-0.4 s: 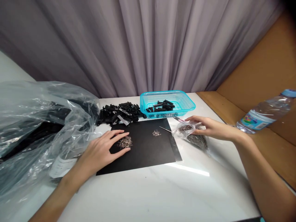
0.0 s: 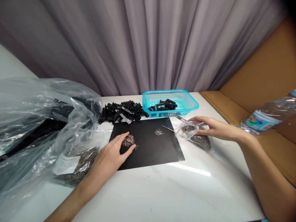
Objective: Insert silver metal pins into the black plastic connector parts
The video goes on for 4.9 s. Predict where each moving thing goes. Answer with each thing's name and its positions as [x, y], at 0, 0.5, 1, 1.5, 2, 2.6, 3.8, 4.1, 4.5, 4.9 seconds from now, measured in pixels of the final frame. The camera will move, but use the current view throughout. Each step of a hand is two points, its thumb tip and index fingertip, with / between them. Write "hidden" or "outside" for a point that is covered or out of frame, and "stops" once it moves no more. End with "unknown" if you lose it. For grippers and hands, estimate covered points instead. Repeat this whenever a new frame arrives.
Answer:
small clear plastic bag of silver pins: [195, 135] [196, 136] [196, 136] [198, 137] [198, 136] [202, 131] [198, 135] [190, 132] stops
thin silver metal tool: [169, 129] [169, 129] [169, 129] [169, 129] [169, 129] hidden [158, 147] [153, 146] hidden hidden
left hand: [133, 144]/[129, 133] [133, 144]/[128, 133] [134, 143]/[131, 136] [132, 143]/[128, 133] [153, 142]/[155, 133] [179, 130]/[176, 131] [166, 147]/[166, 151] [157, 147]/[157, 147] [159, 147]/[153, 149] [165, 144]/[164, 142]
right hand: [193, 132]/[188, 123] [193, 132]/[188, 123] [193, 132]/[188, 124] [197, 131]/[188, 123] [197, 128]/[189, 121] [203, 124]/[195, 118] [196, 128]/[187, 122] [188, 125]/[182, 121] [186, 127]/[181, 122] [186, 128]/[181, 122]

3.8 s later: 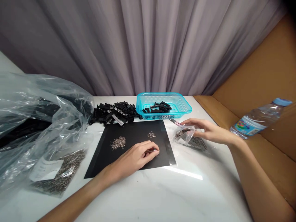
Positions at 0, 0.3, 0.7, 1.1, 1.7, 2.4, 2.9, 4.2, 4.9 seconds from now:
small clear plastic bag of silver pins: [190, 139] [183, 136] [182, 137] [181, 137] [183, 139] [184, 139] [185, 138] [181, 139] [181, 138]
thin silver metal tool: [149, 152] [144, 151] hidden hidden hidden hidden hidden [136, 159] [136, 159]
left hand: [157, 152]/[157, 156] [148, 151]/[149, 152] [150, 151]/[144, 154] [157, 149]/[156, 147] [177, 136]/[175, 132] [172, 139]/[172, 135] [176, 136]/[175, 134] [172, 113]/[170, 120] [178, 133]/[175, 128]
right hand: [188, 133]/[180, 126] [181, 130]/[175, 125] [179, 131]/[174, 126] [179, 132]/[174, 127] [178, 136]/[174, 127] [178, 137]/[174, 127] [184, 136]/[179, 128] [188, 138]/[188, 129] [186, 130]/[189, 129]

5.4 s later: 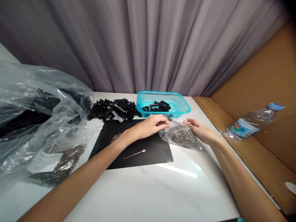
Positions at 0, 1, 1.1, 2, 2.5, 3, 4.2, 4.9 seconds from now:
small clear plastic bag of silver pins: [182, 136] [176, 130] [177, 130] [173, 123] [175, 121] [166, 116] [164, 115] [164, 110]
left hand: [170, 126]/[170, 128] [159, 121]/[162, 123] [159, 122]/[161, 124] [153, 121]/[161, 121] [161, 128]/[165, 119] [167, 126]/[167, 112] [168, 126]/[163, 110] [166, 119]/[163, 109]
right hand: [182, 121]/[183, 126] [184, 124]/[187, 131] [183, 122]/[188, 130] [173, 110]/[176, 117] [173, 108]/[179, 114] [160, 100]/[170, 109] [160, 98]/[173, 106] [171, 122]/[166, 117]

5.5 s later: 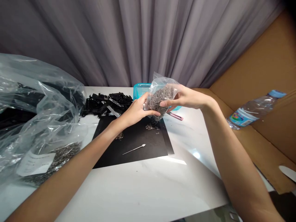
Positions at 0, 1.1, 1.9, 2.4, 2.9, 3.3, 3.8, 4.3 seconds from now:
small clear plastic bag of silver pins: [160, 99] [159, 101] [156, 98] [153, 96] [152, 96] [153, 98] [154, 99] [160, 97]
left hand: [161, 114]/[157, 99] [161, 117]/[160, 101] [161, 112]/[161, 98] [163, 113]/[160, 97] [165, 110]/[159, 99] [164, 112]/[159, 98] [164, 113]/[158, 97] [168, 115]/[161, 96]
right hand: [164, 108]/[159, 97] [160, 116]/[156, 104] [160, 117]/[156, 107] [157, 115]/[153, 108] [159, 112]/[157, 106] [159, 115]/[155, 107] [160, 115]/[156, 109] [158, 114]/[156, 106]

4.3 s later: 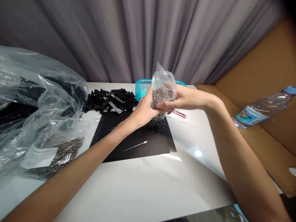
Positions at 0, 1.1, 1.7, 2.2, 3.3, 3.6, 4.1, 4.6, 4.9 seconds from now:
small clear plastic bag of silver pins: [163, 93] [160, 94] [162, 92] [164, 92] [170, 103] [173, 106] [172, 105] [169, 107] [168, 106]
left hand: [171, 112]/[164, 92] [172, 109]/[164, 91] [169, 109]/[162, 92] [168, 116]/[166, 89] [163, 121]/[165, 100] [164, 116]/[165, 100] [164, 108]/[167, 96] [163, 115]/[168, 93] [163, 108]/[166, 94]
right hand: [161, 110]/[158, 101] [159, 108]/[158, 100] [158, 109]/[156, 102] [164, 104]/[158, 93] [171, 110]/[169, 101] [174, 109]/[173, 104] [177, 105]/[174, 106] [180, 106]/[171, 111] [177, 106]/[168, 115]

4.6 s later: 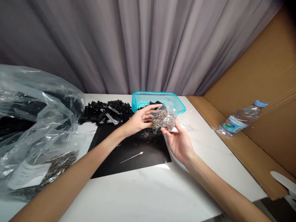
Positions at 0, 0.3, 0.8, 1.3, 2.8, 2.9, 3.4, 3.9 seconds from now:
small clear plastic bag of silver pins: [164, 118] [163, 118] [166, 116] [163, 119] [170, 121] [172, 124] [176, 128] [172, 127]
left hand: [158, 126]/[163, 106] [159, 121]/[161, 107] [164, 115]/[165, 108] [169, 128]/[166, 109] [176, 118]/[171, 115] [178, 119]/[172, 118] [177, 119]/[176, 119] [170, 116]/[172, 117]
right hand: [173, 118]/[166, 122] [171, 118]/[163, 126] [167, 120]/[162, 135] [166, 121]/[160, 135] [182, 120]/[181, 119] [184, 121]/[184, 119] [190, 117]/[191, 119] [188, 117]/[188, 119]

